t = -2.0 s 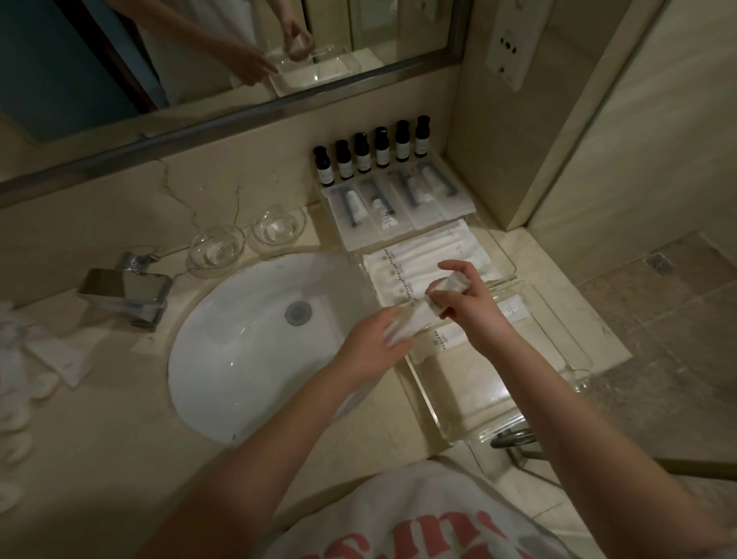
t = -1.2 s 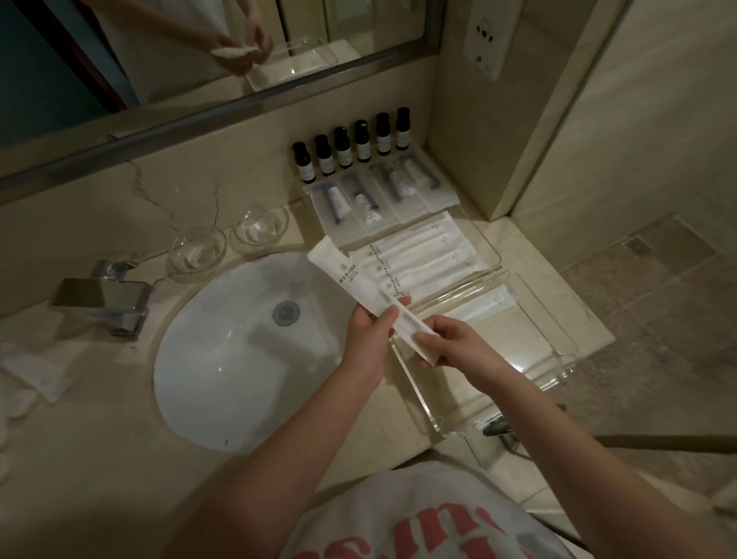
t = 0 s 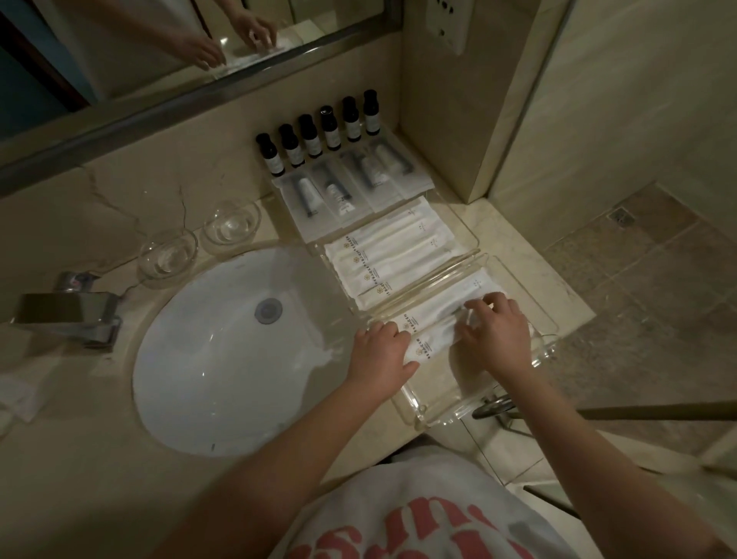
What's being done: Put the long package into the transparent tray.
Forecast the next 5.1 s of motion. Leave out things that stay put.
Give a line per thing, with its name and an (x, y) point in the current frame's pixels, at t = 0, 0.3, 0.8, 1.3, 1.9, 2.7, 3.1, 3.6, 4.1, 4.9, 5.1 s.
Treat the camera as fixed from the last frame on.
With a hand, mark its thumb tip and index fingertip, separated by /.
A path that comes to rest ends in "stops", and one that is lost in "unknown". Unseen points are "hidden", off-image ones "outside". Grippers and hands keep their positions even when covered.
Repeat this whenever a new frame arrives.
long white package: outside outside outside outside outside outside outside outside (88, 362) (318, 311) (335, 313)
long white package: (14, 394) (14, 394) (14, 394) (14, 394) (14, 394) outside outside outside (168, 402) (444, 348) (465, 347)
left hand: (414, 359)/(402, 342) (403, 385)/(395, 366) (390, 342)/(378, 331) (182, 387)/(168, 374) outside outside outside outside (112, 377)/(110, 382) (328, 322)/(323, 341) (346, 321)/(341, 339)
right hand: (464, 327)/(470, 311) (462, 320)/(471, 308) (449, 323)/(460, 297) (249, 363)/(240, 334) (2, 431)/(2, 392) outside outside (21, 405)/(23, 388) (203, 407)/(207, 392) (442, 353)/(417, 335) (456, 367)/(428, 342)

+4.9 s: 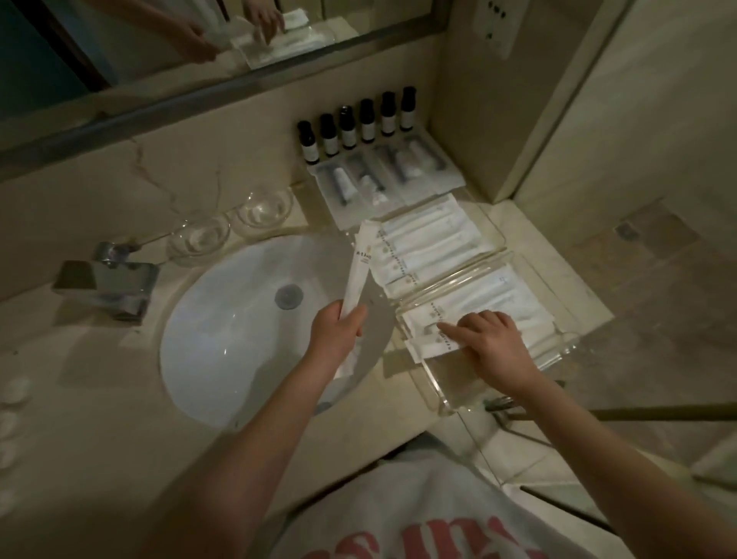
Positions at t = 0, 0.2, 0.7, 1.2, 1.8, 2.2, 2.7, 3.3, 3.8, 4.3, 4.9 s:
long white package: (354, 295) (371, 297) (385, 292) (412, 298) (435, 306) (435, 296) (518, 341) (509, 355) (502, 356) (501, 359) (514, 344)
long white package: (478, 335) (497, 336) (498, 336) (511, 332) stops
left hand: (362, 306)/(359, 323) (379, 306)/(376, 322) (392, 303)/(390, 317) (416, 305)/(426, 316) (419, 266)/(408, 278) (378, 243)/(383, 262) (444, 345)/(439, 334) (452, 361)/(453, 334) (462, 375)/(473, 366) (458, 380)/(455, 368) (353, 350)/(344, 342)
right hand: (467, 344)/(444, 325) (478, 358)/(453, 333) (479, 355)/(476, 346) (468, 308)/(467, 297) (417, 295)/(442, 293) (433, 302)/(434, 297) (527, 347)/(489, 337) (478, 371)/(472, 360) (516, 350)/(527, 336) (509, 352)/(521, 334) (426, 337)/(426, 310)

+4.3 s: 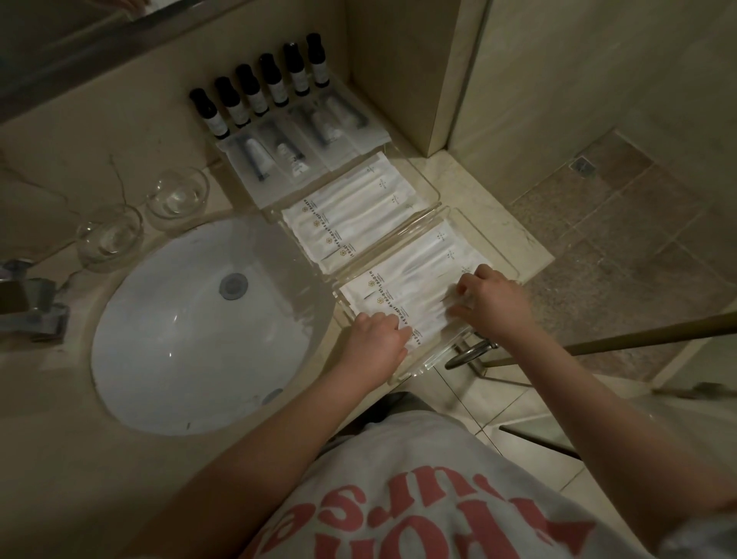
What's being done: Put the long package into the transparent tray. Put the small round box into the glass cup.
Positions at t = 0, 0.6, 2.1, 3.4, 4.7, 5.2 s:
long white package: (441, 319) (450, 303) hidden hidden hidden hidden
small round white box: hidden outside outside (94, 230) (111, 221) (110, 223)
small round white box: hidden outside outside outside (96, 233) (76, 231)
left hand: (403, 346)/(400, 334) (289, 334)/(280, 327) outside (40, 257)/(18, 242) (102, 243)/(82, 223) (69, 226)/(55, 220)
right hand: (452, 310)/(463, 291) (362, 309)/(361, 281) outside (131, 244)/(101, 226) (107, 237)/(107, 214) (98, 221)/(89, 193)

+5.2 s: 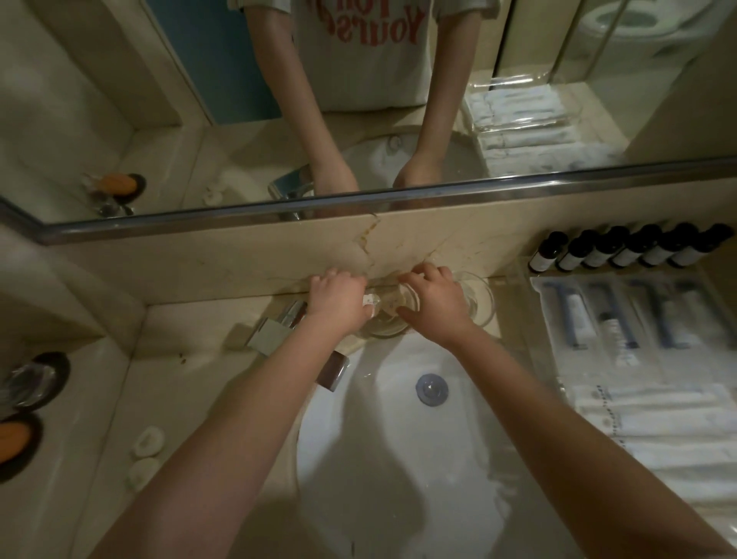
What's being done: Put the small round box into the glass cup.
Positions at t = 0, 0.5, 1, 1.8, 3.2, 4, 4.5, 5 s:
small round white box: (147, 441) (147, 441) (147, 441) (146, 442) (474, 318) (470, 301) stops
small round white box: (143, 473) (143, 473) (143, 473) (76, 484) (415, 325) (447, 302) stops
left hand: (371, 300)/(358, 285) (237, 387)/(220, 354) (135, 499)/(105, 477) (90, 482)/(67, 478) (422, 340)/(412, 307) (452, 308)/(443, 288) stops
right hand: (396, 309)/(399, 276) (311, 389)/(304, 347) (175, 468)/(160, 427) (148, 458)/(127, 421) (470, 337)/(475, 311) (461, 316)/(471, 283) (469, 310)/(465, 282) (472, 307)/(473, 281)

